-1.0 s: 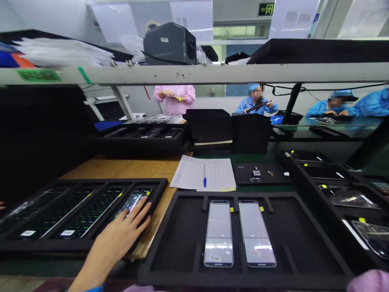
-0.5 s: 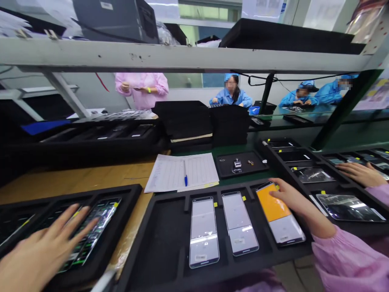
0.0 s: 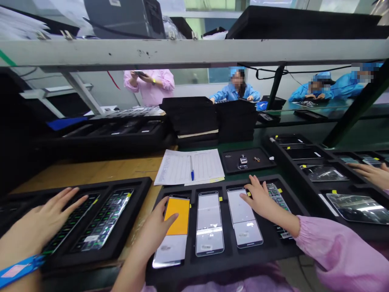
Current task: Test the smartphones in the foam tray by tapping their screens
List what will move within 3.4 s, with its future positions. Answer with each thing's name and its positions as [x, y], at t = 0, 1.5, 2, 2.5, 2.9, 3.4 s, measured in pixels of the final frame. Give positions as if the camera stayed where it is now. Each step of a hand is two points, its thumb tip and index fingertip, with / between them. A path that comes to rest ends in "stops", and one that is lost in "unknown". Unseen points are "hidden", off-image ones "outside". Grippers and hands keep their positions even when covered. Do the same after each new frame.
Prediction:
smartphone with yellow tab: [173, 231] [177, 221] stops
smartphone with yellow tab: [209, 222] hidden hidden [208, 214] stops
smartphone with yellow tab: [244, 217] [254, 210] [243, 211] stops
right hand: [242, 194]/[244, 192] [255, 195]/[254, 175] [249, 234]/[248, 206] [251, 228]/[247, 207] [274, 215]/[263, 206] [257, 235]/[242, 225]

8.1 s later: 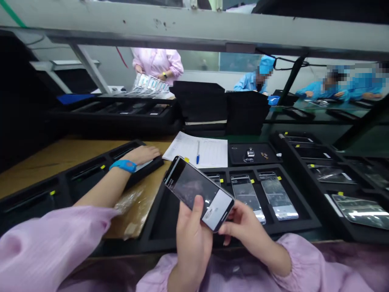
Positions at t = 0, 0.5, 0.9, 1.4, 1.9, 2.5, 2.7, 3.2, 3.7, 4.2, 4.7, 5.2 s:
smartphone with yellow tab: [199, 193] [174, 207] [177, 205] stops
smartphone with yellow tab: [213, 179] [213, 179] [213, 179] [213, 179] [218, 201] [212, 187] [206, 186] [210, 187] [203, 185] [212, 190] [220, 192] [217, 191]
small USB test dongle: [230, 216] [262, 154] [260, 151] [240, 210] [247, 204] [233, 218] [232, 216] [233, 218] [232, 217] [229, 224] [228, 220] [225, 221]
left hand: [197, 191]/[187, 178] [178, 199]/[173, 187] [200, 187]/[196, 178] [213, 173]/[208, 177] [218, 194]/[214, 181] [219, 191]/[213, 194] [217, 192]/[209, 189] [218, 193]/[213, 190] [217, 197]/[200, 182] [219, 195]/[213, 188] [224, 197]/[223, 199] [221, 197]/[217, 193]
right hand: [212, 233]/[220, 224] [261, 152]/[263, 155] [259, 154]/[263, 154] [240, 209]/[238, 208] [249, 203]/[248, 204] [234, 221]/[241, 227] [232, 218]/[239, 225] [235, 220]/[240, 225] [232, 220]/[235, 226] [228, 221]/[231, 223] [228, 220]/[229, 224] [220, 220]/[227, 222]

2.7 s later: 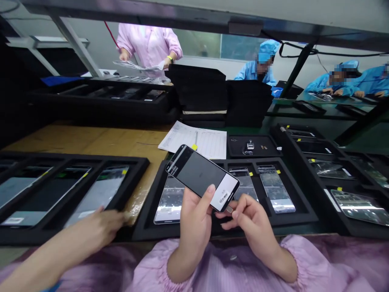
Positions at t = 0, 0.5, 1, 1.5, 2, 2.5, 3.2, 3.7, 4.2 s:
smartphone with yellow tab: [202, 178] [207, 179] [199, 177] [209, 182] [218, 185] [215, 183] [217, 193] stops
small USB test dongle: [229, 209] [230, 211] [229, 210] [226, 217] [224, 212] [222, 213] [264, 146] [274, 152] [269, 200]
left hand: [214, 184]/[206, 181] [215, 186]/[210, 183] [214, 190]/[196, 174] [216, 188]/[210, 180] [222, 190]/[220, 192] [218, 190]/[214, 185] [214, 190]/[203, 173] [253, 191]/[235, 173] [254, 181]/[247, 174]
right hand: [229, 211]/[237, 218] [232, 214]/[238, 219] [229, 213]/[232, 219] [224, 214]/[228, 216] [225, 213]/[226, 216] [216, 213]/[223, 215] [261, 140]/[262, 142] [277, 152]/[271, 149] [269, 200]/[270, 206]

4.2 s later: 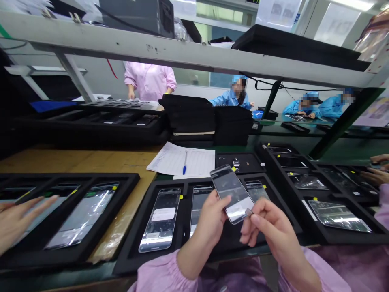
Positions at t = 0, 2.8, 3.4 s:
smartphone with yellow tab: [232, 194] [228, 210] [228, 210]
smartphone with yellow tab: [258, 192] [259, 185] [222, 178]
small USB test dongle: [249, 213] [287, 199] [245, 210]
left hand: [236, 196]/[231, 190] [257, 178]/[251, 176] [221, 177]/[214, 166]
right hand: [247, 212]/[250, 219] [288, 201]/[286, 194] [248, 212]/[250, 221]

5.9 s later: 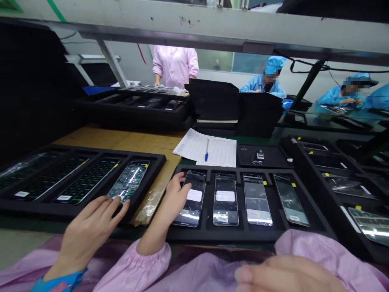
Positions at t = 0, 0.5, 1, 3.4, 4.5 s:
smartphone with yellow tab: [192, 199] [188, 198] [205, 193] [192, 197] [192, 197]
left hand: [113, 214]/[133, 208] [114, 215]/[133, 211] [106, 221]/[128, 212] [184, 193]/[184, 183] [179, 226]/[190, 211]

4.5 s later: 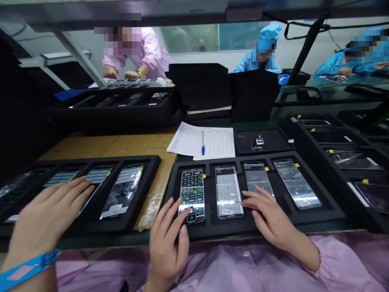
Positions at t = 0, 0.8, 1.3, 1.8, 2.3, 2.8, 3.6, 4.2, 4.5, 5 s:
left hand: [182, 227]/[191, 210] [186, 234]/[196, 216] [184, 199]/[189, 189] [186, 197]/[189, 189] [235, 200]/[241, 190] [261, 198]/[264, 183] [261, 201]/[264, 190] [261, 203]/[265, 187] stops
right hand: [255, 212]/[243, 206] [258, 216]/[244, 211] [270, 207]/[257, 204] [306, 190]/[296, 184] [308, 188]/[299, 181] [308, 188]/[302, 176] [304, 187]/[299, 177] stops

